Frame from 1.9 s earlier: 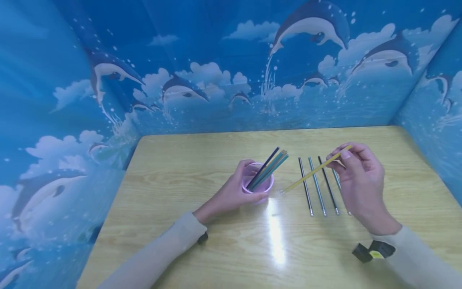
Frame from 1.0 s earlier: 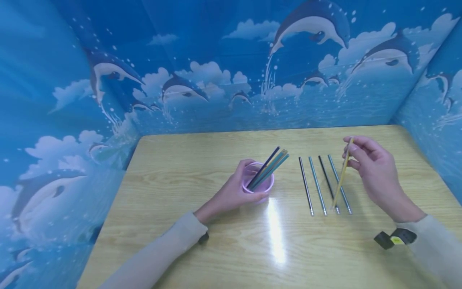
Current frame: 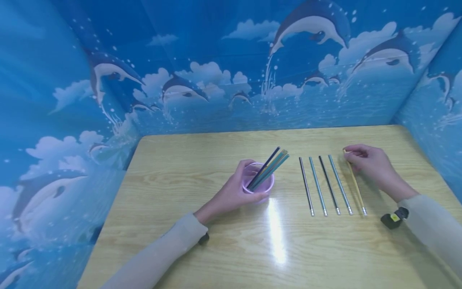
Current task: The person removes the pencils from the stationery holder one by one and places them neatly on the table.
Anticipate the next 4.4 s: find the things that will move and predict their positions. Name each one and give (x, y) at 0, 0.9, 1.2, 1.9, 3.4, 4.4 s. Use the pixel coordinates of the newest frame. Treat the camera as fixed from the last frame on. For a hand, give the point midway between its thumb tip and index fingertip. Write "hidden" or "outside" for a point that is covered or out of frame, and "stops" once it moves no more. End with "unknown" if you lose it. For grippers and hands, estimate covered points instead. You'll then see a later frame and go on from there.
teal pencil: (271, 173) (271, 173) (271, 173) (271, 173) (271, 172) (298, 164)
right hand: (345, 151) (341, 155) (344, 151) (346, 147) (284, 161) (317, 150)

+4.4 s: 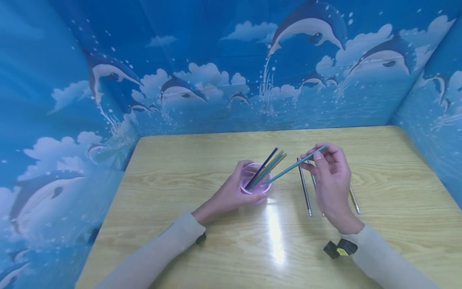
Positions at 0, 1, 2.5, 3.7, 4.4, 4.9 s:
teal pencil: (296, 165) (332, 168) (359, 181) (357, 187) stops
right hand: (315, 150) (346, 137) (350, 152) (351, 153) (341, 148) (320, 149)

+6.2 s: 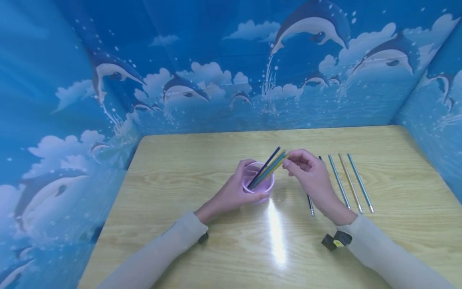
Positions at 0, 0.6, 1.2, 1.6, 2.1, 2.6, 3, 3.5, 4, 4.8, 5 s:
yellow pencil: (272, 170) (285, 164) (304, 158) (321, 158) (346, 164) (365, 167) (373, 174) (374, 182) stops
right hand: (284, 160) (302, 151) (326, 139) (341, 133) (359, 135) (367, 136) (368, 143) (360, 153) (359, 154) (365, 150) (366, 149)

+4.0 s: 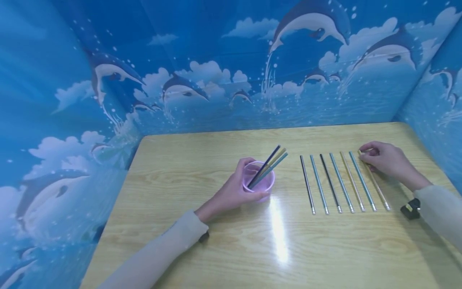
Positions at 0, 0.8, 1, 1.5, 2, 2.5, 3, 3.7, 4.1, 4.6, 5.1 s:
teal pencil: (270, 170) (270, 170) (270, 170) (270, 170) (270, 170) (270, 170) (270, 171) (274, 169) (289, 161) (313, 158) (343, 161)
right hand: (361, 152) (367, 148) (368, 147) (362, 146) (332, 149) (296, 156) (279, 161) (289, 157) (306, 148) (332, 138) (352, 135)

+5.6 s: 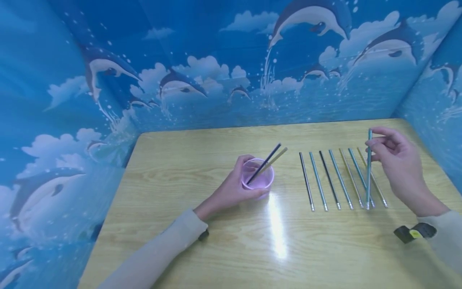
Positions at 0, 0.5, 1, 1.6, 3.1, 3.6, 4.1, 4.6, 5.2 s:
teal pencil: (369, 169) (385, 171) (386, 174) stops
right hand: (369, 135) (374, 140) (373, 144) (370, 148) (369, 146) (351, 141) (312, 147) (285, 153) (280, 154)

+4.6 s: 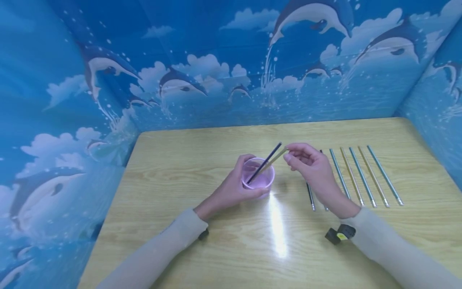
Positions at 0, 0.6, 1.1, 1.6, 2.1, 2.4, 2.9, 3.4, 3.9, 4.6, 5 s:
yellow pencil: (269, 164) (271, 165) (289, 155) (313, 147) (338, 159) (349, 161) (376, 164) (398, 169) (398, 175) stops
right hand: (286, 152) (281, 153) (301, 140) (329, 124) (346, 126) (356, 128) (371, 130) (383, 138) (384, 148) stops

